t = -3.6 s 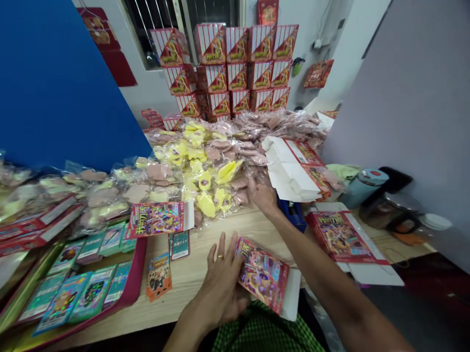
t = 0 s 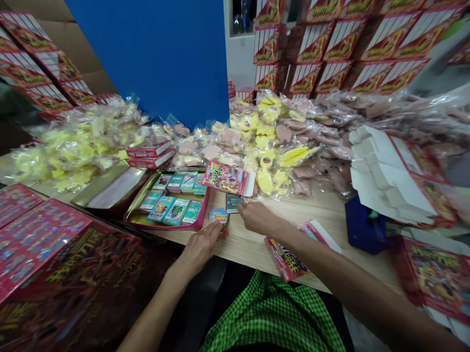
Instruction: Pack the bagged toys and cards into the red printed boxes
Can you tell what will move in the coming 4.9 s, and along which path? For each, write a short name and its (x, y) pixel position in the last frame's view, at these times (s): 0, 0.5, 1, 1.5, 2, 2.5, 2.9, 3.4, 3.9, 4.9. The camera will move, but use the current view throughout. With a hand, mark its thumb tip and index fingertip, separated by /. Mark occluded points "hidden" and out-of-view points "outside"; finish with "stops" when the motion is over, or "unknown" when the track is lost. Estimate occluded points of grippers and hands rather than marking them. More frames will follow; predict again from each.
red printed box: (295, 254) (295, 254) (316, 239) (306, 228) (298, 220) (294, 222) (298, 225) (302, 227) (329, 234) (331, 232)
teal trading card: (234, 202) (279, 215) (334, 227) (312, 205) (302, 215) hidden hidden hidden hidden hidden
left hand: (213, 232)/(224, 225) (271, 216)/(265, 210) (319, 256)/(311, 213) (318, 240)/(295, 196) (307, 228)/(276, 195) (273, 214)/(274, 202) (285, 224)/(284, 211) (292, 236)/(308, 231) (328, 240)/(336, 234) (322, 242)/(336, 239)
right hand: (245, 214)/(238, 212) (295, 211)/(290, 216) (349, 225)/(338, 224) (336, 210)/(324, 206) (326, 226)/(330, 207) (321, 226)/(318, 212) (322, 232)/(315, 228) (329, 241)/(315, 241) (380, 234)/(380, 236) (357, 252)/(337, 230)

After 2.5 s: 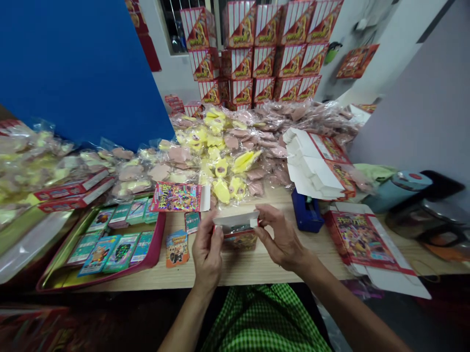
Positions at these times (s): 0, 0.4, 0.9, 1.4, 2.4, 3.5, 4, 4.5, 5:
red printed box: (238, 230) (241, 232) (247, 232) (270, 232) (271, 230) (274, 227) (272, 231) (271, 225) (271, 225)
left hand: (218, 228)/(218, 216) (231, 234)/(227, 222) (239, 244)/(249, 236) (268, 237)/(271, 231) (264, 241)/(271, 236) (263, 240)/(269, 232) (265, 240)/(272, 231) (273, 231)/(272, 232) (271, 230)/(270, 219)
right hand: (261, 226)/(252, 216) (260, 233)/(254, 231) (268, 239)/(258, 243) (314, 215)/(314, 217) (286, 243)/(274, 227) (289, 241)/(286, 210) (271, 231)/(271, 210) (270, 234)/(277, 210) (265, 234)/(277, 209)

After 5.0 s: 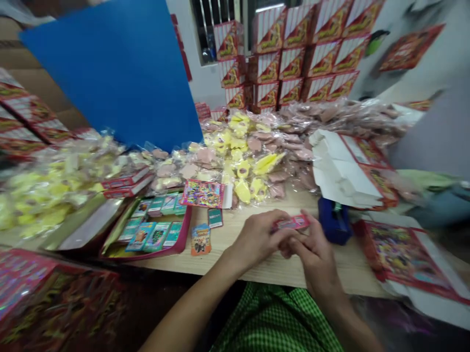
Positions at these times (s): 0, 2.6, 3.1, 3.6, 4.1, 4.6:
red printed box: (292, 225) (149, 153) (135, 167) stops
red printed box: (204, 194) (204, 194) (204, 194) (216, 203) (249, 211) (253, 224)
bagged pink toy: hidden hidden hidden hidden (289, 198) (281, 218)
left hand: (291, 230)/(291, 219) (157, 153)/(160, 144) (213, 201)/(212, 175) (214, 216)/(217, 185) (251, 223)/(249, 188) (264, 240)/(248, 202)
right hand: (285, 233)/(299, 211) (317, 245)/(317, 234) (296, 233)/(284, 222) (277, 196)/(278, 192) (316, 195)/(313, 199) (311, 224)/(310, 237)

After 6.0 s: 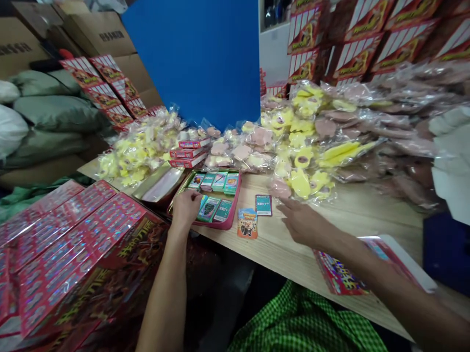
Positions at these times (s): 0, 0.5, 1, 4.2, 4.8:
green holographic card: (209, 208) (209, 208) (209, 208) (262, 244) (272, 239)
left hand: (201, 195)/(203, 197) (213, 209)/(205, 207) (213, 209)/(202, 206) (258, 238)/(253, 223) (274, 248)/(273, 232)
right hand: (286, 219)/(278, 213) (270, 214)/(264, 209) (274, 215)/(267, 214) (262, 199)/(259, 195) (278, 185)/(276, 180)

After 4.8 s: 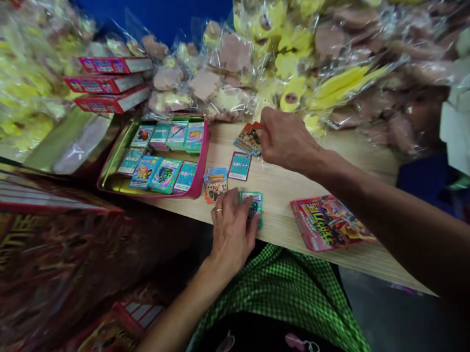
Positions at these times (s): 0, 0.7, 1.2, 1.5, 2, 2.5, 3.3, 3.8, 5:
red printed box: (332, 222) (332, 222) (332, 222) (332, 222) (332, 222) (378, 208) (354, 185) (398, 195) (365, 191)
orange cartoon card: (250, 139) (251, 146) (378, 168) (379, 171) (426, 166) outside hidden hidden hidden
left hand: (254, 215)/(253, 198) (253, 218)/(256, 201) (243, 212)/(246, 208) (256, 194)/(252, 191) (395, 191)/(351, 162) (371, 234)/(384, 176) (376, 211)/(326, 150) (377, 177)/(362, 150) (334, 165)/(329, 161)
right hand: (261, 135)/(259, 128) (263, 150)/(259, 149) (402, 165)/(390, 182) (395, 174)/(397, 183) (457, 175)/(463, 181) outside outside/(466, 185) (447, 194)/(459, 190) (415, 180)/(391, 174)

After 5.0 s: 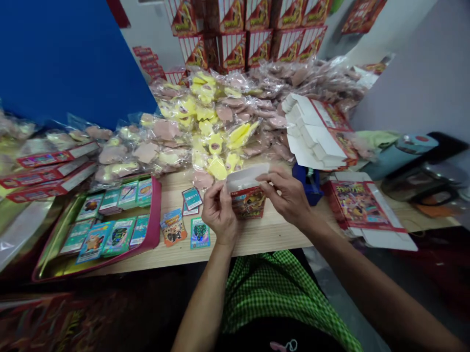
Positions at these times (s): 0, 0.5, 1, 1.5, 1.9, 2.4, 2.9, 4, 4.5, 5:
red printed box: (247, 196) (261, 200) (260, 198) (261, 201) (269, 199) (281, 201) (278, 199) stops
left hand: (223, 188)/(224, 185) (240, 192)/(233, 180) (249, 199)/(248, 191) (249, 202)/(258, 196) (256, 202)/(266, 196) (271, 205)/(282, 198) (271, 206)/(280, 198) (270, 205)/(269, 200) (272, 207)/(278, 195) (272, 208)/(276, 195)
right hand: (263, 182)/(255, 182) (278, 191)/(276, 175) (279, 198)/(273, 194) (281, 200)/(273, 198) (300, 197)/(286, 190) (319, 190)/(319, 188) (318, 186)/(328, 188) (283, 200)/(275, 188) (274, 203)/(271, 182) (276, 199)/(274, 179)

